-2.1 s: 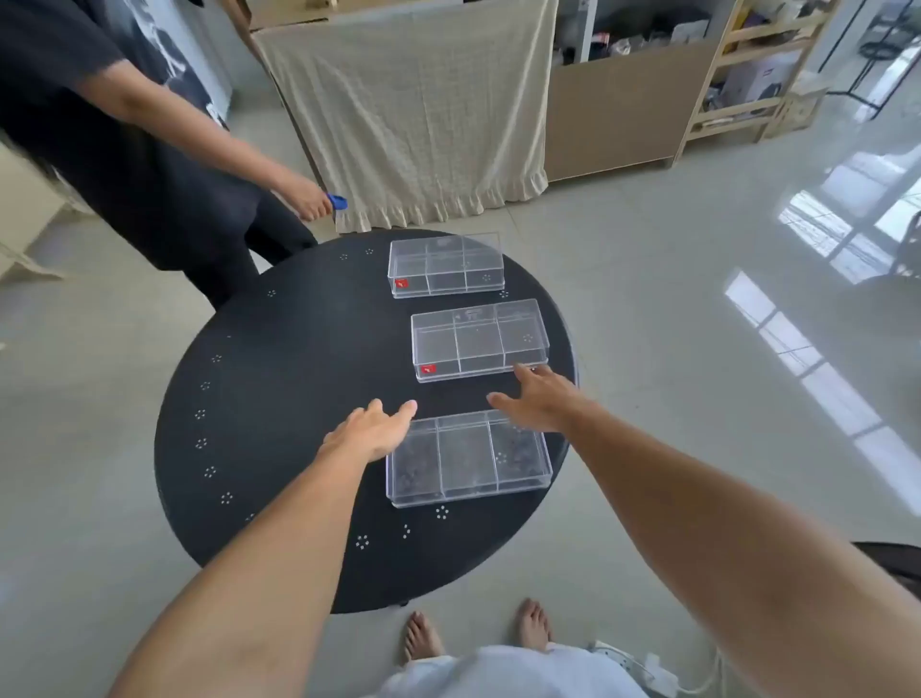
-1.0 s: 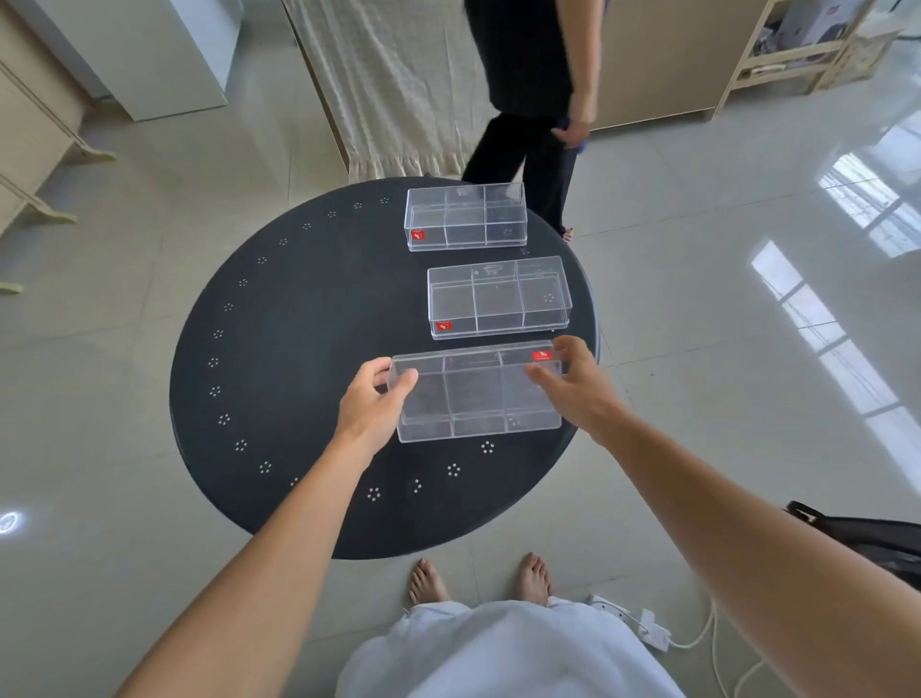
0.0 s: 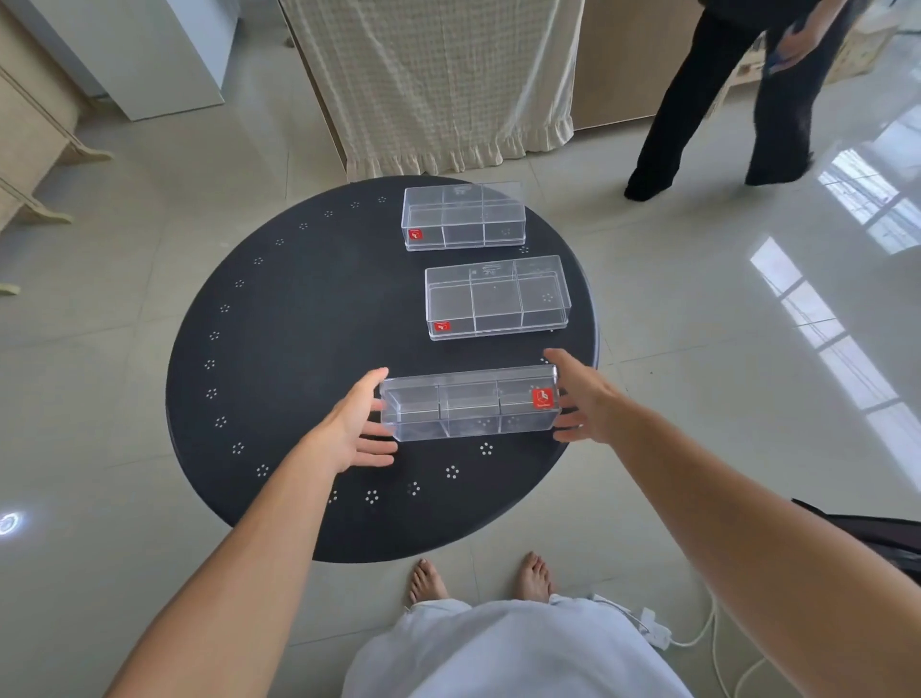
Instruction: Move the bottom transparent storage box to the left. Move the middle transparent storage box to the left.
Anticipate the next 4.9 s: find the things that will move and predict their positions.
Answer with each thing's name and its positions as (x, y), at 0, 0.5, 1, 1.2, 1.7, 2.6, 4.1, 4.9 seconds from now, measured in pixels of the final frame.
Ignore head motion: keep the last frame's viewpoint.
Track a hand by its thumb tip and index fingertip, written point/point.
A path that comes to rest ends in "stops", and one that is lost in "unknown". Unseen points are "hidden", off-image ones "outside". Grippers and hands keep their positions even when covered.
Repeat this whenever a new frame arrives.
left hand: (389, 374)/(396, 410) (407, 419)/(398, 405) (409, 452)/(391, 401) (409, 449)/(391, 401) (410, 319)/(394, 323) (429, 263)/(428, 290) (430, 290)/(419, 280) (399, 236)/(382, 256)
right hand: (543, 357)/(545, 383) (531, 395)/(526, 382) (524, 425)/(528, 370) (525, 426)/(530, 372) (543, 302)/(566, 280) (549, 251)/(548, 283) (523, 288)/(533, 282) (516, 219)/(549, 211)

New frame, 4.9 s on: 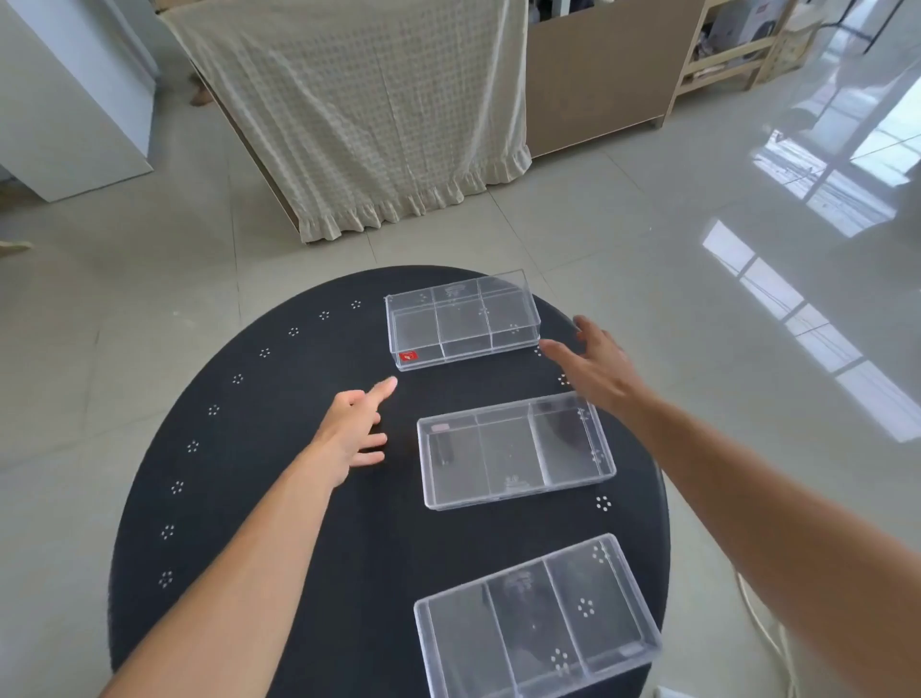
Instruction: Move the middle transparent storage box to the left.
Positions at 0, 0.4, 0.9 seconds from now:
left hand: (396, 380)/(374, 393) (379, 295)/(381, 341) (389, 301)/(389, 325)
right hand: (542, 341)/(573, 315) (510, 264)/(527, 291) (523, 295)/(520, 306)

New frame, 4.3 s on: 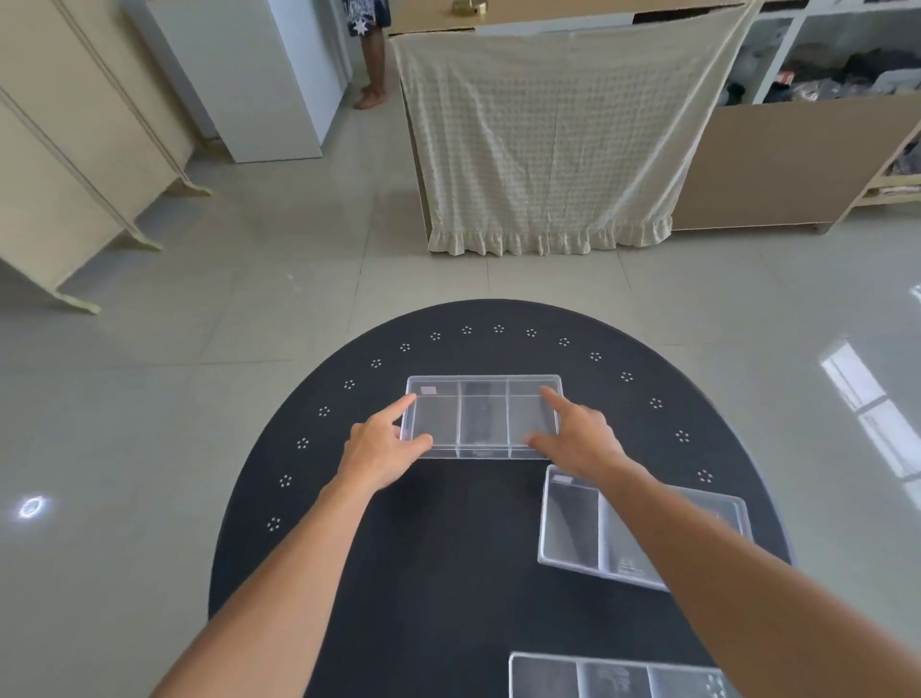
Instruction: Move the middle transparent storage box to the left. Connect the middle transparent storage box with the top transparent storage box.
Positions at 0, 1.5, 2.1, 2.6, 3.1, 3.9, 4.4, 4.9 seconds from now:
transparent three-compartment storage box: (633, 531) (633, 531) (633, 531) (633, 531) (633, 531) (583, 535) (437, 557) (349, 557)
transparent three-compartment storage box: (482, 416) (325, 450) (324, 448) (326, 449) (315, 448) stops
left hand: (423, 432)/(408, 387) (258, 462)/(235, 436) (256, 460)/(231, 435) (271, 447)/(246, 422) (556, 514)/(529, 464) (527, 551)/(503, 504) (381, 580)/(355, 538) (261, 542)/(247, 527)
right hand: (528, 434)/(544, 386) (353, 464)/(377, 401) (352, 462)/(375, 400) (408, 448)/(431, 388) (647, 531)/(656, 465) (666, 566)/(658, 509) (497, 584)/(497, 510) (421, 564)/(429, 483)

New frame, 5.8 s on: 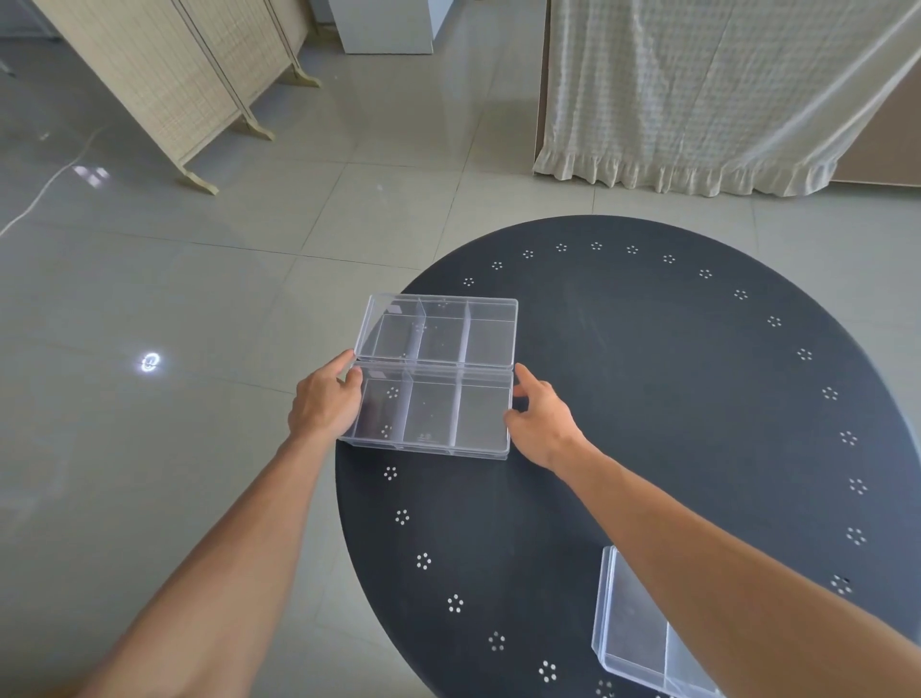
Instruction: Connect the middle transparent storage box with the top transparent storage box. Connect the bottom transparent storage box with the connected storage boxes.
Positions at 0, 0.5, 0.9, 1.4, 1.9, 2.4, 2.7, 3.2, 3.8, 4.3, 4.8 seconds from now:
transparent three-compartment storage box: (640, 630) (640, 630) (640, 630) (640, 630) (640, 630) (671, 596) (612, 582) (498, 541) (431, 502) (418, 491) (414, 491)
left hand: (351, 365)/(349, 349) (353, 359)/(351, 351) (352, 361)/(350, 351) (385, 385)/(367, 357) (624, 557)/(600, 504) (641, 603)/(625, 542) (554, 588)/(546, 532) (417, 530)/(402, 482) (335, 474)/(316, 446) (324, 456)/(326, 430) (324, 450)/(330, 431)
right hand: (514, 412)/(495, 380) (510, 406)/(493, 367) (511, 407)/(495, 367) (565, 445)/(583, 388) (740, 590)/(747, 507) (816, 679)/(817, 597) (732, 646)/(728, 564) (574, 560)/(594, 483) (502, 513)/(527, 463) (482, 500)/(490, 456) (484, 492)/(483, 447)

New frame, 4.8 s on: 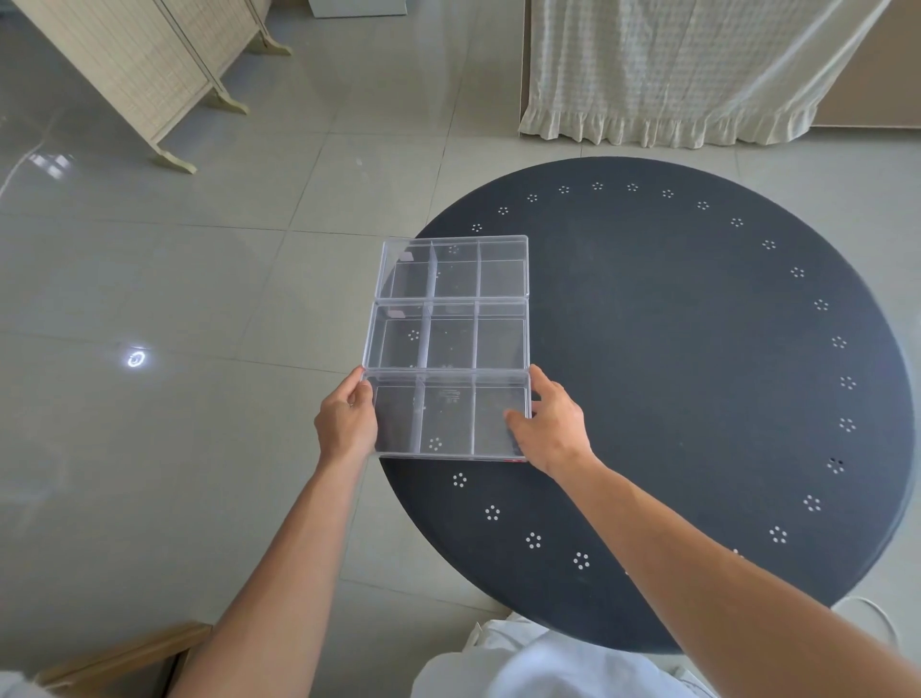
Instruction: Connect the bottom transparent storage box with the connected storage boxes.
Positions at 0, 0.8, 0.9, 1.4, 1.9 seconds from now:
transparent three-compartment storage box: (448, 416) (467, 418) (457, 419) stops
left hand: (359, 385)/(361, 370) (375, 377)/(364, 362) (373, 375)/(353, 360) (542, 363)/(515, 319) (644, 431)/(622, 380)
right hand: (513, 411)/(508, 372) (530, 403)/(553, 370) (531, 398)/(563, 361) (618, 411)/(647, 364) (688, 462)/(702, 431)

